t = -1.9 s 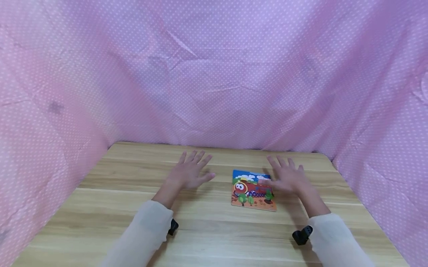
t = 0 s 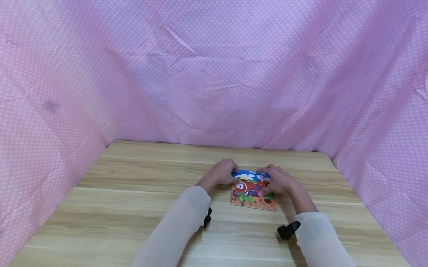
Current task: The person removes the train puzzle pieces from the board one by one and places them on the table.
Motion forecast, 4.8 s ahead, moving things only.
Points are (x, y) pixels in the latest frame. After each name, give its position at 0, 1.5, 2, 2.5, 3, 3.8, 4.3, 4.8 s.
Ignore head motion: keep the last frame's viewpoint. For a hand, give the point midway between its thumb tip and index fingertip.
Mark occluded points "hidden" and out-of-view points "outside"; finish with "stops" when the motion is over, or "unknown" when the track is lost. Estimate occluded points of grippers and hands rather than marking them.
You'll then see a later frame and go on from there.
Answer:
blue sky corner puzzle piece: (239, 176) (240, 175) (241, 172) (220, 166) (191, 162) (164, 167) stops
left hand: (240, 178) (238, 177) (235, 170) (214, 164) (183, 160) (156, 166) stops

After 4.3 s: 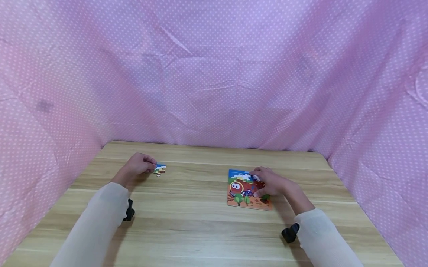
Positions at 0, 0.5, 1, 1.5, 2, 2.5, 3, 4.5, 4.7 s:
left hand: (152, 167) (151, 165) (169, 158) (197, 159) (223, 166) (238, 179) (241, 183) (240, 181) (240, 179)

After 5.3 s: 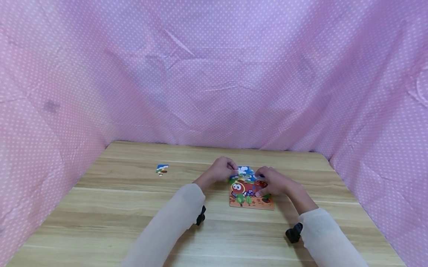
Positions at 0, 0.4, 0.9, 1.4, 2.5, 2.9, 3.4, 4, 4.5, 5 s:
blue and white cloud puzzle piece: (245, 171) (230, 166) (209, 164) (192, 165) (182, 168) stops
left hand: (236, 172) (221, 168) (199, 166) (182, 167) (171, 168) (182, 166) (217, 173) (252, 183) (255, 185) (255, 185)

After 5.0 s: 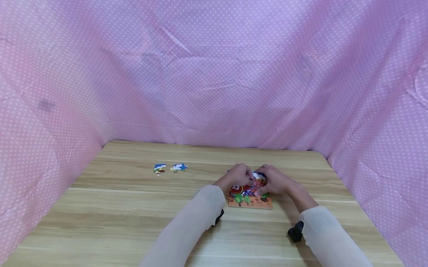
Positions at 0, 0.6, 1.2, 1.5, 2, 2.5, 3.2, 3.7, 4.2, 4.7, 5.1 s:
white and red corner puzzle piece: (258, 178) (258, 178) (252, 174) (239, 169) (212, 166) (199, 168) stops
left hand: (254, 185) (253, 184) (247, 180) (235, 175) (208, 173) (194, 173) (192, 176) (209, 177) (233, 189) (237, 192) (236, 192)

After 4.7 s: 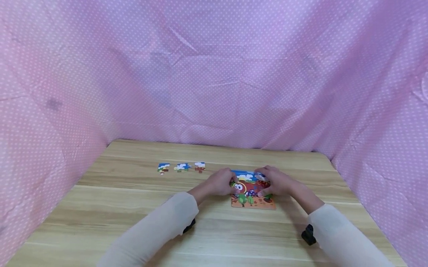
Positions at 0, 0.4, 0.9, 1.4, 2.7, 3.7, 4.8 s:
train face puzzle piece: (239, 188) (239, 188) (240, 188) (241, 187) (213, 180) (163, 178) (158, 183)
left hand: (238, 190) (237, 190) (237, 189) (237, 186) (207, 177) (155, 177) (154, 176)
right hand: (254, 184) (254, 196) (256, 204) stops

